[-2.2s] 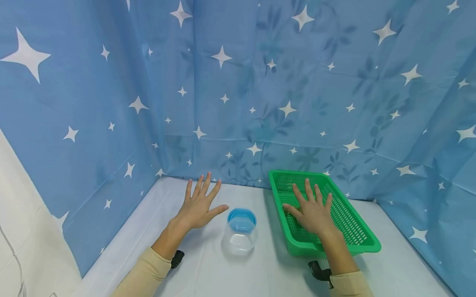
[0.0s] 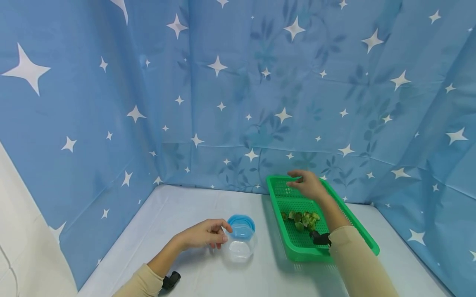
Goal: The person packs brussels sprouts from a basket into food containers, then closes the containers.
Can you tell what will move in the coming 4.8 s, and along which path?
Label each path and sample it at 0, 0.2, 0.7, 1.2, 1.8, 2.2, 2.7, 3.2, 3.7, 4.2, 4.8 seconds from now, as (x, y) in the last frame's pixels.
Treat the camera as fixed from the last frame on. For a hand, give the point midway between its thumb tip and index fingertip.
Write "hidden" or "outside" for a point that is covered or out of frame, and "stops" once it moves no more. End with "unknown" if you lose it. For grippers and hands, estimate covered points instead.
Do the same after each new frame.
dark green brussels sprout: (284, 215) (284, 215) (284, 215) (284, 215) (284, 215) (286, 218) (286, 218) (287, 221) (286, 220) (284, 210) (281, 194)
right hand: (291, 179) (290, 183) (288, 198) (287, 211) (288, 219) (288, 219) (287, 221) (290, 224) (289, 222) (289, 209) (285, 194)

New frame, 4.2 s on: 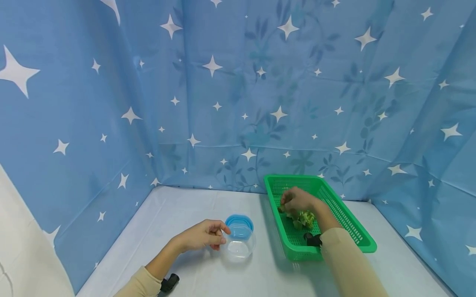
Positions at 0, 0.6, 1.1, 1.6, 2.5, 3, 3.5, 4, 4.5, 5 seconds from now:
dark green brussels sprout: (281, 209) (279, 193) (266, 185) (261, 195) (251, 205) (241, 212) (239, 222) (235, 229) (233, 235) (231, 240)
right hand: (287, 208) (282, 193) (270, 188) (265, 197) (256, 208) (245, 215) (242, 225) (239, 232) (236, 238) (236, 243)

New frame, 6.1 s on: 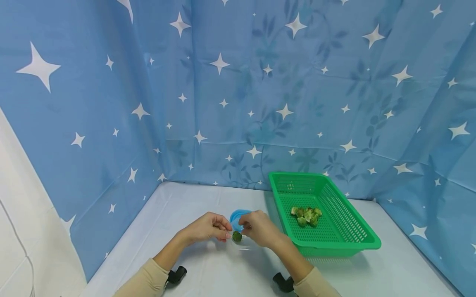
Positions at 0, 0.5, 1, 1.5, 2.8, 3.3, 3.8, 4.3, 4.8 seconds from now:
right hand: (244, 230) (252, 211) (276, 184) (288, 179) (293, 197) (295, 205) (295, 209) stops

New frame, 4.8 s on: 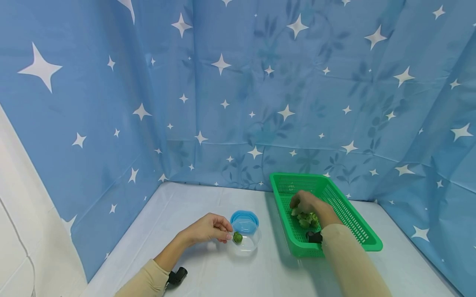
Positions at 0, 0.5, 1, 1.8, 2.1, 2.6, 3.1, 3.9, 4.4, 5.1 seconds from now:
pale green brussels sprout piece: (295, 212) (293, 203) (289, 193) (270, 179) (264, 181) (253, 192) (247, 202) (243, 222) (241, 233) (238, 242)
right hand: (295, 211) (294, 201) (291, 192) (273, 179) (267, 182) (258, 195) (252, 207) (248, 227) (248, 238) (243, 244)

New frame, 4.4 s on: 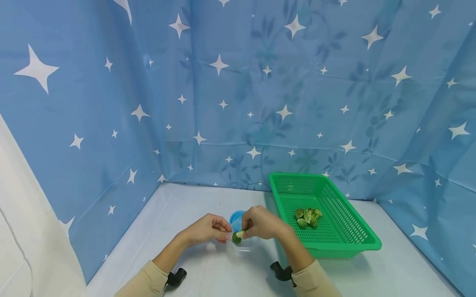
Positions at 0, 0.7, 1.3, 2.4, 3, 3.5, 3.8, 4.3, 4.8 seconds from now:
pale green brussels sprout piece: (240, 233) (237, 242) stops
right hand: (247, 238) (242, 244) (241, 245) (240, 244) (241, 241) (244, 218) (245, 209) (258, 185) (280, 169)

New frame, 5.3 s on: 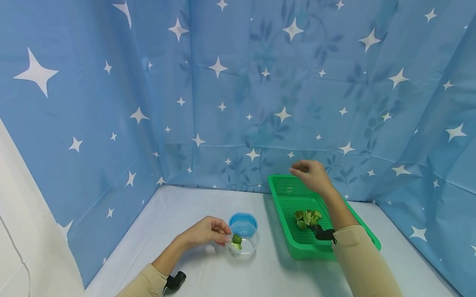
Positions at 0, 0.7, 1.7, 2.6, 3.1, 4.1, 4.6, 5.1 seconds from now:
yellow-green brussels sprout piece: (318, 214) (318, 214) (318, 214) (318, 214) (318, 214) (317, 214) (317, 211) (313, 201)
right hand: (294, 170) (306, 178) (316, 198) (318, 208) (319, 211) (322, 213) (321, 208) (316, 198)

